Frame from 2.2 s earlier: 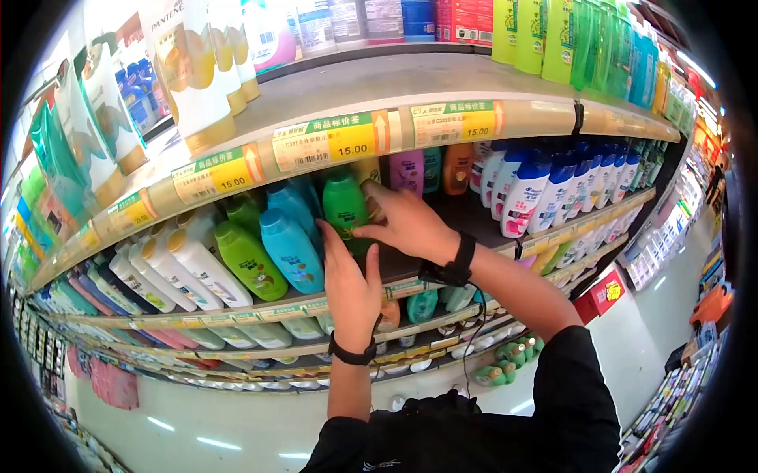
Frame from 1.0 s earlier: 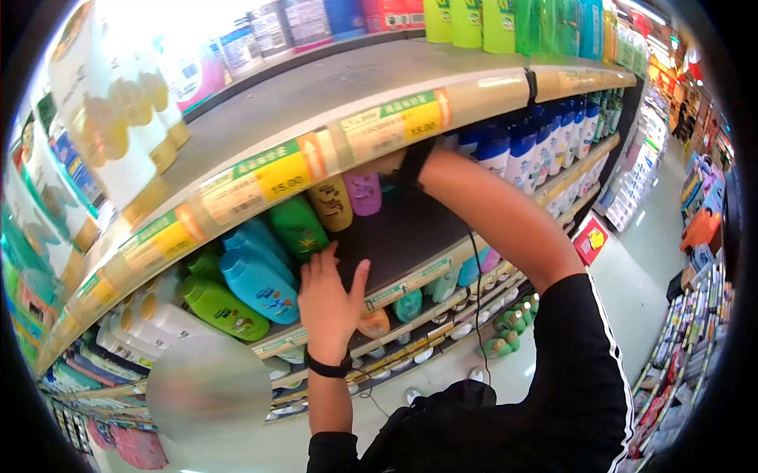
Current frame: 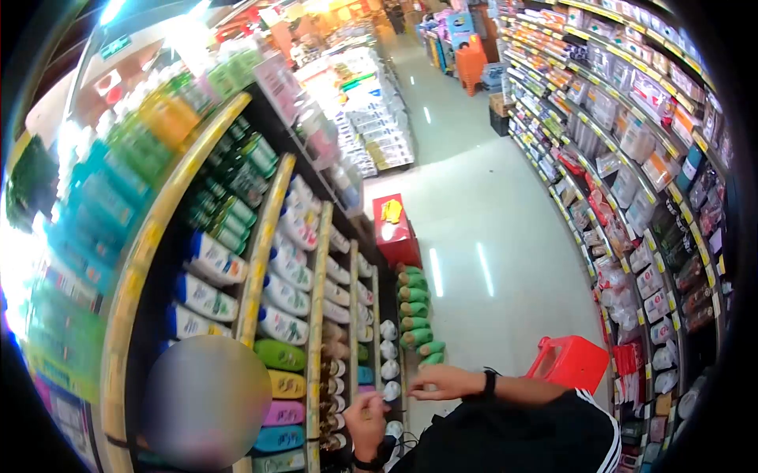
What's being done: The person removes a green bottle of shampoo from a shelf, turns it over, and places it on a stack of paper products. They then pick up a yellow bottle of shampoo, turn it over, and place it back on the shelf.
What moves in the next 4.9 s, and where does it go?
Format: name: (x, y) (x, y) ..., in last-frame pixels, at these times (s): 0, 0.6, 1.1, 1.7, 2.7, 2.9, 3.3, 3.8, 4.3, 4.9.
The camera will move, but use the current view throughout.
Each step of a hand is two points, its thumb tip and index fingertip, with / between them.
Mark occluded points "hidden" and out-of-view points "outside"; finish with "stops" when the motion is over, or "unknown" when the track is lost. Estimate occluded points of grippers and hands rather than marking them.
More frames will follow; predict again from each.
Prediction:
left hand: (378, 395)/(381, 397) (499, 272)/(493, 277) (443, 214)/(438, 216) (447, 152)/(450, 156) (426, 108)/(425, 114) (414, 96)/(412, 100) (410, 78)/(410, 80) (405, 77)/(403, 81) (403, 70)/(402, 74) (370, 72)/(365, 76)
right hand: (415, 397)/(411, 394) (503, 292)/(497, 289) (471, 170)/(466, 171) (450, 135)/(448, 136) (429, 87)/(429, 90) (421, 75)/(421, 76) (412, 74)/(412, 76) (408, 68)/(409, 70) (397, 63)/(397, 65) (375, 67)/(373, 69)

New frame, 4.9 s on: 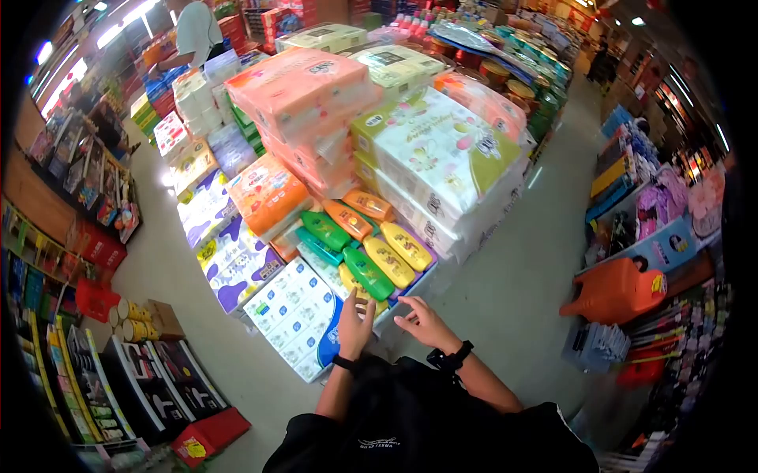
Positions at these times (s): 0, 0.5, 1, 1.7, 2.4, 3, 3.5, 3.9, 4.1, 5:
green shampoo bottle: (368, 272) (366, 272) (392, 291) (459, 351) (476, 423) (407, 450) outside outside outside outside
left hand: (375, 304)/(356, 291) (380, 271)/(365, 285) (410, 293)/(395, 300) (485, 347)/(476, 352) (502, 433)/(485, 426) (432, 461)/(410, 455) outside outside outside unknown
right hand: (396, 321)/(400, 300) (388, 272)/(385, 266) (418, 287)/(404, 282) (481, 340)/(459, 352) (499, 418)/(470, 433) (428, 454)/(392, 466) outside outside outside unknown

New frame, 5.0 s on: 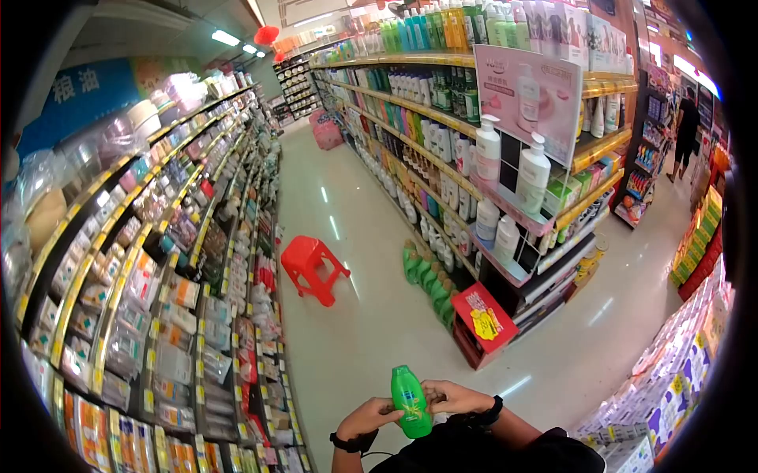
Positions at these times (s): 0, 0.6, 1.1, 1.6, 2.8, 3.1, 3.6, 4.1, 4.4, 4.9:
green shampoo bottle: (410, 402) (385, 299) (349, 219) (345, 177) (359, 111) (357, 104) (374, 87) (382, 81) stops
left hand: (404, 412)/(407, 410) (377, 305)/(383, 310) (339, 222)/(343, 226) (338, 180)/(342, 183) (353, 116)/(352, 112) (351, 109)/(351, 104) (365, 93)/(366, 85) (373, 87)/(374, 81) stops
right hand: (425, 410)/(415, 399) (390, 296)/(392, 279) (355, 219)/(359, 213) (349, 176)/(354, 174) (356, 113)/(361, 107) (354, 106)/(359, 101) (368, 89)/(373, 85) (377, 84)/(381, 80) stops

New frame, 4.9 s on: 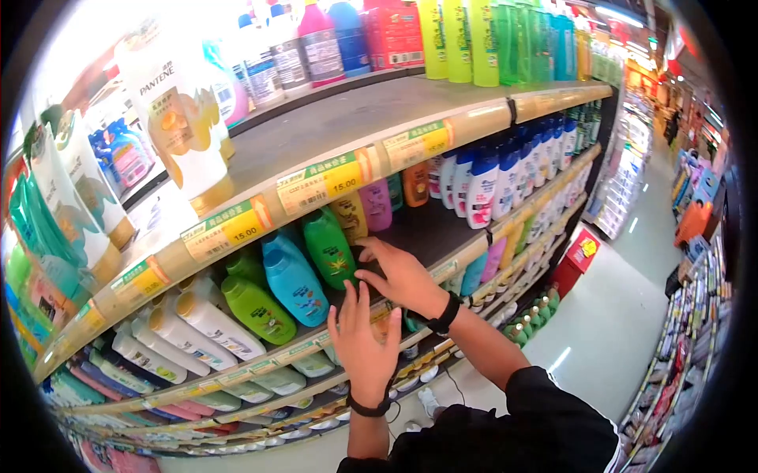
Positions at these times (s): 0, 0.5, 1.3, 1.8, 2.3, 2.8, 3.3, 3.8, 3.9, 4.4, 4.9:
left hand: (396, 312)/(362, 285) (419, 358)/(413, 338) (626, 354)/(625, 345) (643, 317)/(642, 318) (659, 269)/(657, 270) (674, 242)/(671, 243) (671, 223)/(666, 226) (658, 199)/(654, 202) (660, 198)/(657, 200) (666, 199)/(665, 201) (665, 179)/(664, 181)
right hand: (363, 273)/(364, 244) (492, 334)/(487, 338) (640, 353)/(637, 349) (659, 308)/(658, 303) (672, 272)/(670, 270) (683, 251)/(681, 250) (677, 217)/(678, 224) (672, 196)/(673, 203) (673, 192)/(673, 198) (676, 192)/(675, 196) (670, 178)/(669, 178)

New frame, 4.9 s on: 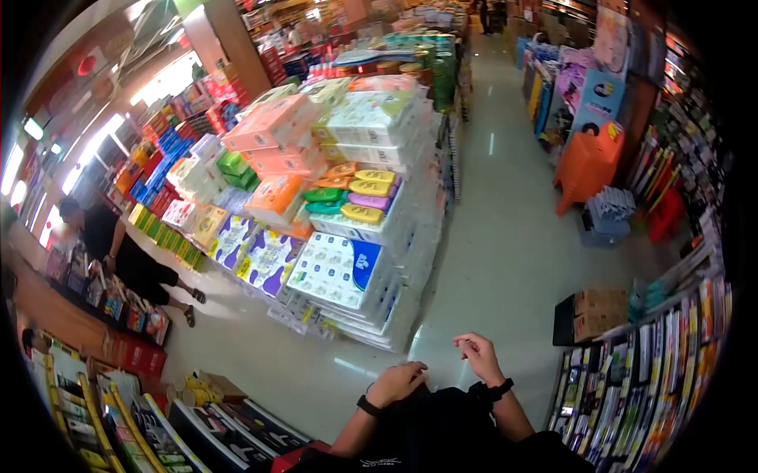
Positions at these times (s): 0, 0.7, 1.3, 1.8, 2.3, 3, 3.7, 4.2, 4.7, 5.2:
yellow shampoo bottle: (370, 188) (370, 188) (370, 188) (369, 187) (374, 185) (421, 184) (426, 182) (411, 178) (389, 169) (384, 180)
left hand: (426, 375)/(425, 369) (350, 236)/(355, 238) (355, 221)/(358, 223) (368, 186)/(360, 193) (374, 175)/(371, 184) (423, 178)/(428, 185) (436, 179)/(432, 187) (415, 174)/(405, 179) (395, 162)/(390, 167) (382, 169)/(383, 173)
right hand: (461, 342)/(455, 341) (403, 227)/(401, 230) (381, 192)/(382, 190) (378, 176)/(374, 174) (381, 175)/(371, 173) (426, 168)/(410, 179) (434, 166)/(414, 184) (413, 162)/(410, 171) (385, 152)/(388, 155) (387, 164)/(368, 181)

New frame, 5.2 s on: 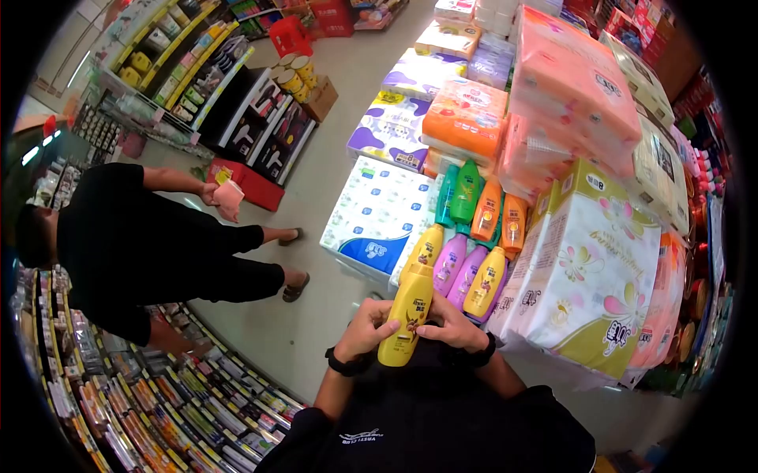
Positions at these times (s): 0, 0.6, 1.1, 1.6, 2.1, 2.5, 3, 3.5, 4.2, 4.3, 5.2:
yellow shampoo bottle: (406, 316) (331, 294) (259, 281) (203, 286) (193, 270) (184, 248) (180, 202) (165, 196) (131, 215) (130, 217) (119, 190)
left hand: (400, 321)/(410, 319) (343, 311)/(350, 304) (273, 299)/(285, 291) (218, 294)/(228, 288) (210, 289)/(218, 282) (196, 263)/(205, 260) (183, 216)/(193, 219) (171, 207)/(180, 209) (134, 224)/(140, 223) (133, 226)/(139, 223) (122, 197)/(126, 198)
right hand: (416, 332)/(406, 289) (345, 313)/(343, 268) (264, 306)/(274, 298) (204, 287)/(218, 286) (196, 275)/(204, 273) (183, 254)/(193, 255) (180, 209)/(188, 215) (169, 199)/(172, 200) (138, 220)/(137, 220) (137, 222)/(137, 221) (119, 195)/(123, 196)

